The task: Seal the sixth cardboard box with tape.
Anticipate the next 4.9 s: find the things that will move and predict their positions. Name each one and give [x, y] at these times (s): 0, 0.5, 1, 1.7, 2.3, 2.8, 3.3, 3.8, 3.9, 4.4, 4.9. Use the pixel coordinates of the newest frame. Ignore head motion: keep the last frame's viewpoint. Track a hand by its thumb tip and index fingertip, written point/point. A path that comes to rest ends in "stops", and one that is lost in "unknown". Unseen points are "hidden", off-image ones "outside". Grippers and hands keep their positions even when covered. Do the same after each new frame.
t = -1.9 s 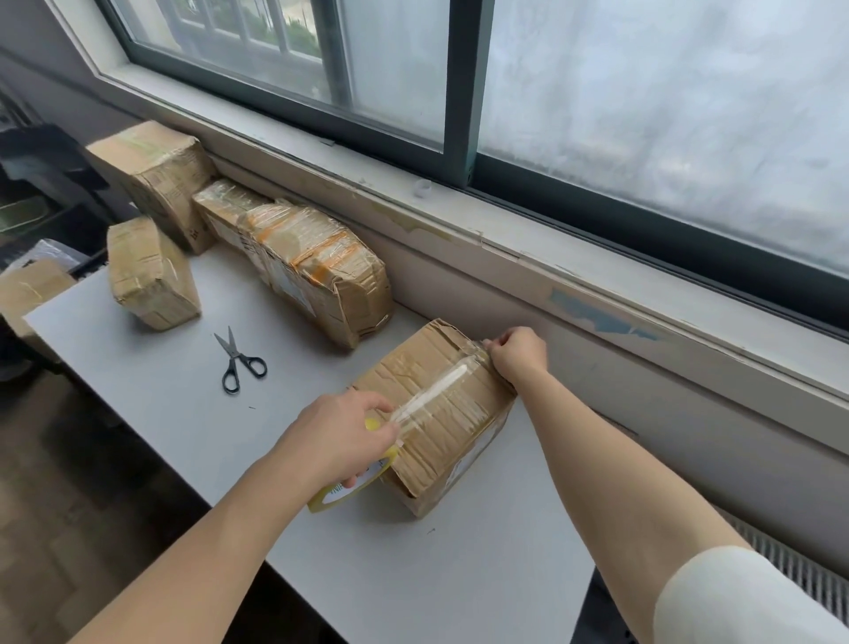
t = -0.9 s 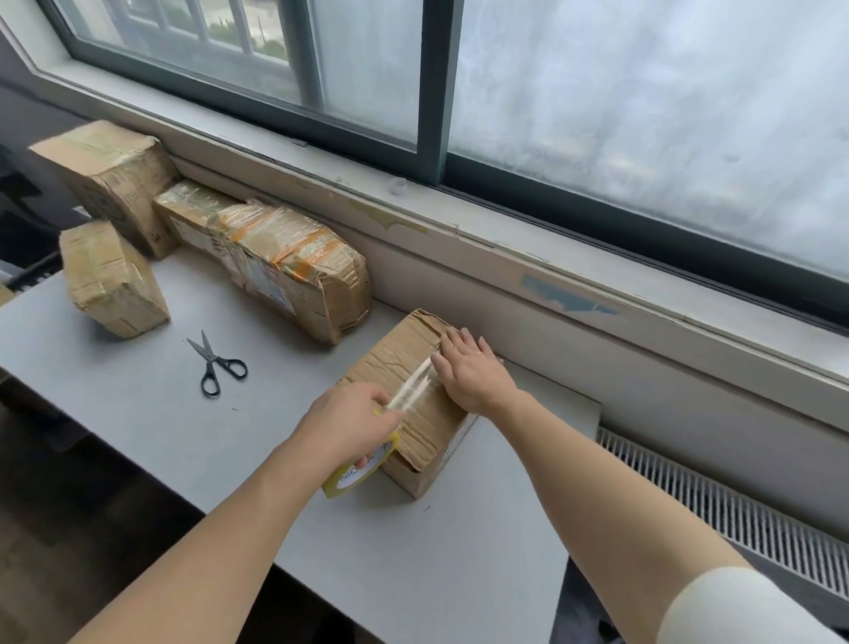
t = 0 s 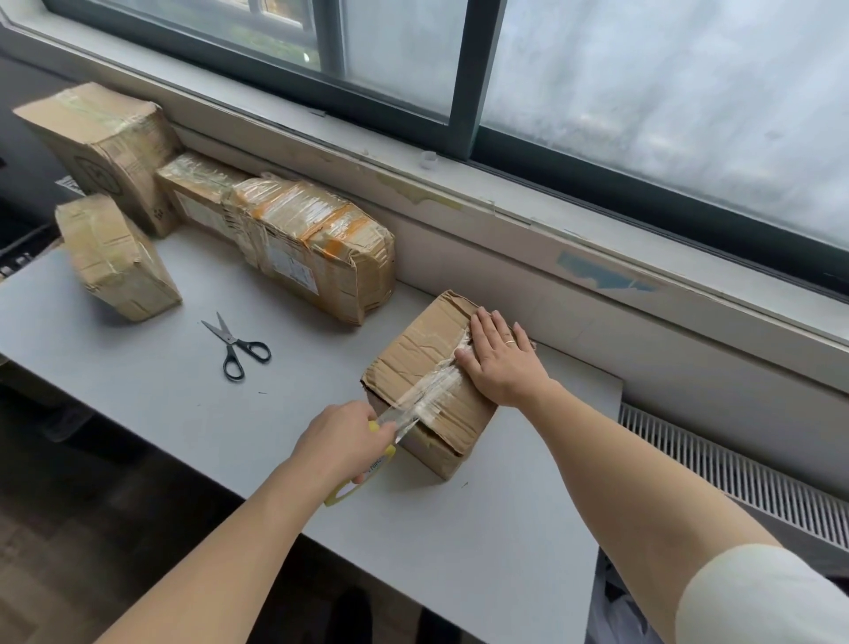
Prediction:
small brown cardboard box: [432, 381] [434, 381] [442, 382] [447, 395] [431, 395] [429, 396] [428, 396] [439, 403] [441, 408] [426, 415] [433, 401]
yellowish roll of clear tape: [361, 467] [370, 463] [368, 445] [383, 429] [363, 474] [366, 493] [367, 489] [381, 407] [388, 394] [407, 349] [372, 462]
left hand: [392, 417]/[379, 432] [394, 401]/[393, 413] [396, 382]/[398, 393] [417, 363]/[419, 369] [392, 419]/[391, 425] [396, 439]/[387, 448] [398, 438]/[400, 443] [408, 351]/[410, 372] [412, 335]/[411, 359] [428, 293]/[434, 312] [408, 405]/[414, 417]
right hand: [459, 347]/[475, 315] [460, 344]/[474, 313] [490, 339]/[485, 308] [465, 382]/[470, 370] [463, 381]/[481, 348] [464, 383]/[475, 355] [465, 381]/[473, 356] [466, 384]/[483, 370] [464, 385]/[479, 381] [459, 385]/[456, 370] [461, 381]/[456, 368]

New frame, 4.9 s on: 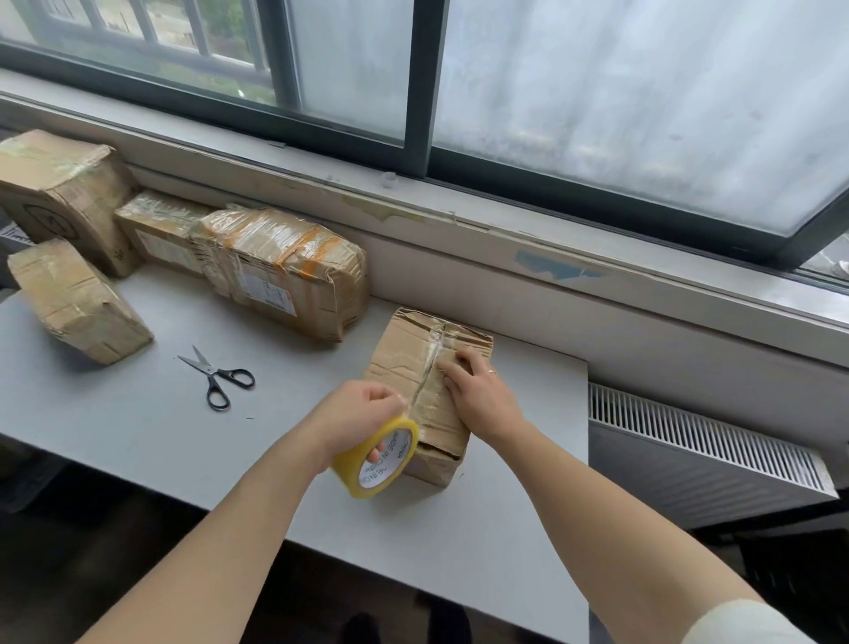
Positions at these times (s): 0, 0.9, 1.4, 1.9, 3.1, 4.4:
yellowish roll of clear tape: [378, 454] [370, 466] [377, 472] [366, 476] [369, 490] [370, 492]
left hand: [405, 397]/[411, 408] [392, 428]/[396, 426] [400, 429]/[405, 429] [392, 432]/[400, 431] [390, 443]/[394, 451] [399, 458]/[390, 461]
right hand: [446, 376]/[440, 365] [412, 400]/[448, 353] [424, 398]/[447, 355] [423, 404]/[438, 368] [436, 376]/[436, 399] [433, 383]/[442, 406]

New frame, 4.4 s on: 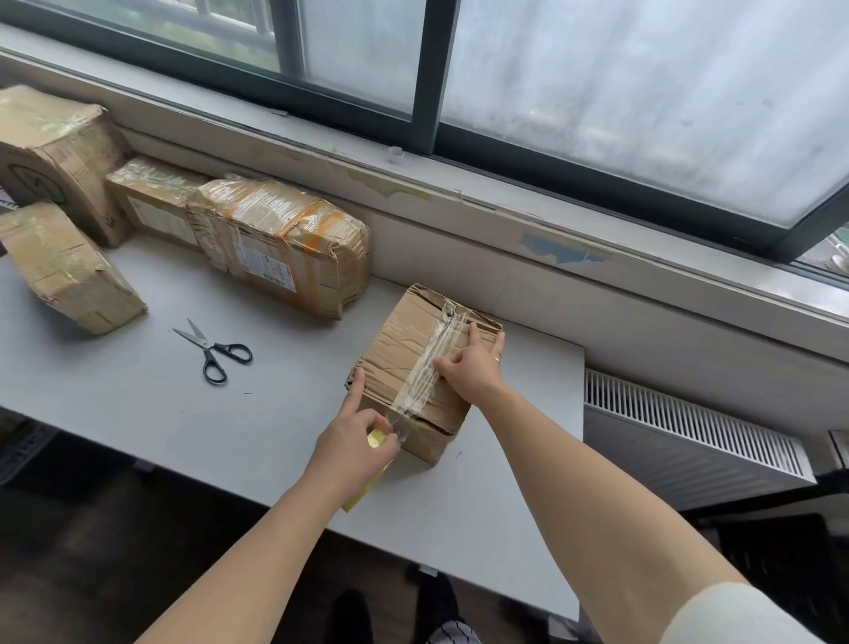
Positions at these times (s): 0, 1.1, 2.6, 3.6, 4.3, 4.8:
small brown cardboard box: [421, 370] [415, 368] [447, 362] [420, 343] stops
yellowish roll of clear tape: [371, 467] [383, 442] [412, 444] [432, 429] stops
left hand: [402, 434]/[393, 437] [408, 428]/[385, 419] [433, 425]/[415, 426] [409, 313]/[381, 286] [361, 353]/[453, 297] [367, 344]/[461, 302]
right hand: [435, 362]/[444, 384] [439, 342]/[465, 319] [467, 367]/[488, 338] [462, 331]/[474, 317] [451, 330]/[467, 307] [454, 324]/[461, 300]

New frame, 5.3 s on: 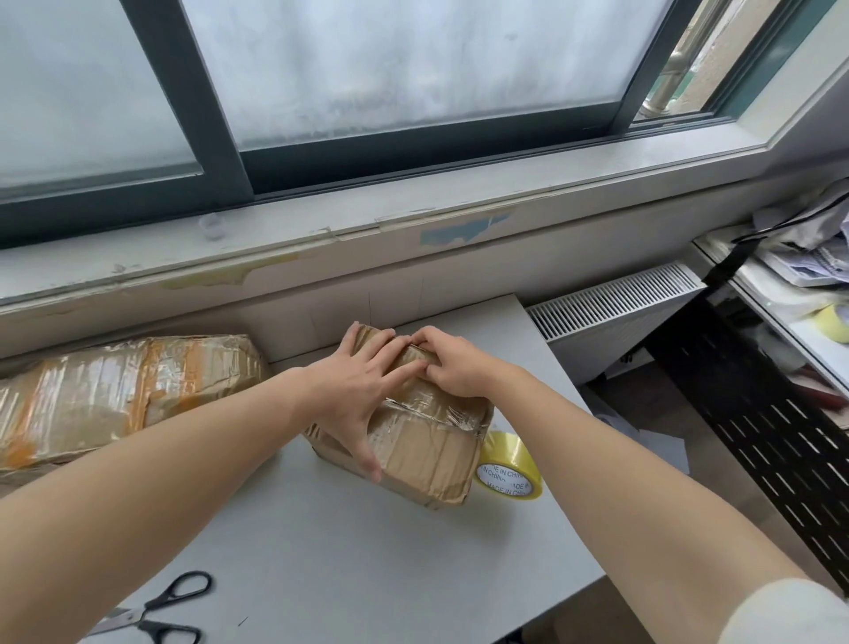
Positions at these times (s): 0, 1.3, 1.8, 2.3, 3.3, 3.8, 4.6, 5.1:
small brown cardboard box: [402, 425] [416, 429] [415, 428] [420, 428] [419, 429] [417, 426] stops
yellowish roll of clear tape: [507, 466] [574, 415] [572, 400] [568, 403] [574, 400] [593, 421] [585, 427] [573, 423]
left hand: [384, 474]/[424, 353] [415, 483]/[426, 361] [414, 480]/[424, 359] [422, 478]/[425, 356] [422, 476]/[401, 345] [415, 479]/[402, 345] [414, 470]/[419, 347] [410, 469]/[415, 348]
right hand: [422, 365]/[412, 342] [505, 377]/[551, 384] [501, 359]/[548, 362] [489, 351]/[534, 353] [489, 341]/[535, 349] [518, 378]/[570, 386] [519, 400]/[545, 386] [513, 401]/[542, 391]

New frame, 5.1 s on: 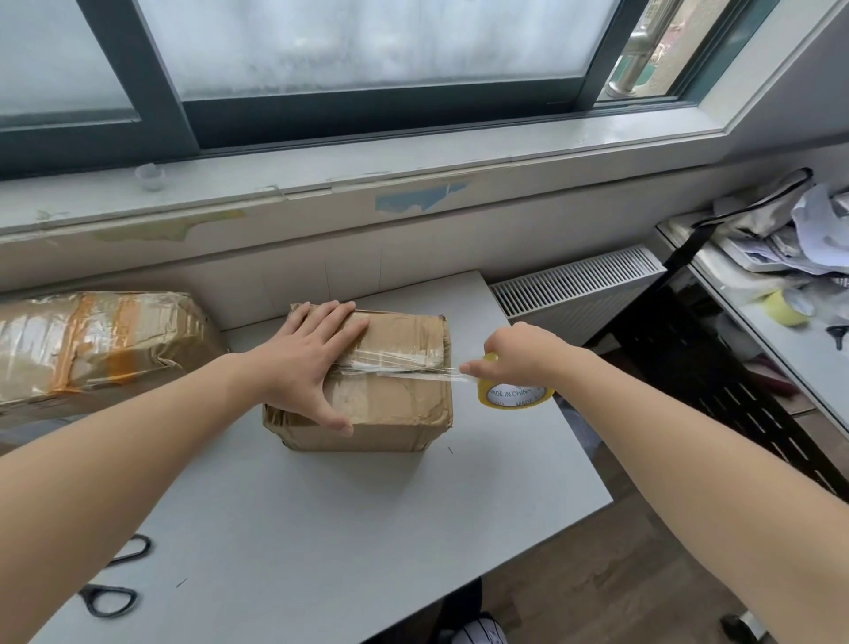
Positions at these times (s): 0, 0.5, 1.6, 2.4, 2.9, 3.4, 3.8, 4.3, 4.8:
small brown cardboard box: [363, 382] [364, 383] [364, 381] [365, 378] [363, 374] [357, 373] [365, 366] [398, 373] [392, 379]
yellowish roll of clear tape: [515, 384] [510, 336] [523, 343] [492, 390] [482, 395] [483, 397] [482, 396] [524, 355] [427, 329]
left hand: [352, 429]/[364, 311] [355, 429]/[364, 311] [356, 428]/[362, 308] [357, 428]/[367, 314] [418, 431]/[417, 341] [475, 454]/[477, 350] [445, 436]/[463, 328] [464, 412]/[481, 306] [405, 363]/[347, 261]
right hand: [461, 364]/[492, 358] [453, 312]/[509, 318] [465, 321]/[517, 324] [449, 360]/[483, 376] [444, 360]/[472, 381] [454, 375]/[464, 376] [444, 357]/[473, 382] [483, 317]/[512, 340] [364, 296]/[399, 308]

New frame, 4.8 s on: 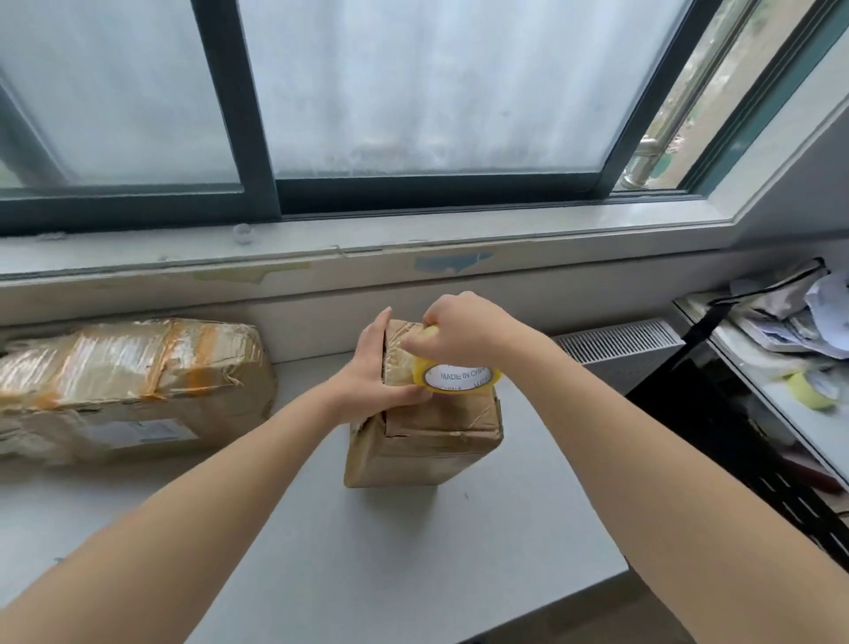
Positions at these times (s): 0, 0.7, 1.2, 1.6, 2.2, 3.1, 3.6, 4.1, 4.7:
small brown cardboard box: [422, 412] [403, 413] [399, 410] [409, 406] [403, 408] [407, 407] [399, 406] [397, 394] [390, 394]
yellowish roll of clear tape: [456, 368] [406, 353] [441, 361] [475, 367] [454, 357] [518, 393] [493, 399] [486, 400] [491, 385]
left hand: [435, 396]/[392, 309] [402, 397]/[369, 328] [395, 395]/[362, 322] [404, 388]/[394, 316] [415, 429]/[417, 315] [410, 445]/[422, 324] [415, 436]/[396, 333] [451, 446]/[456, 333] [441, 434]/[456, 350]
right hand: [406, 336]/[434, 349] [349, 324]/[385, 338] [384, 345]/[439, 345] [426, 348]/[454, 351] [419, 337]/[443, 348] [461, 373]/[508, 380] [446, 375]/[476, 389] [448, 364]/[477, 389] [472, 356]/[496, 375]

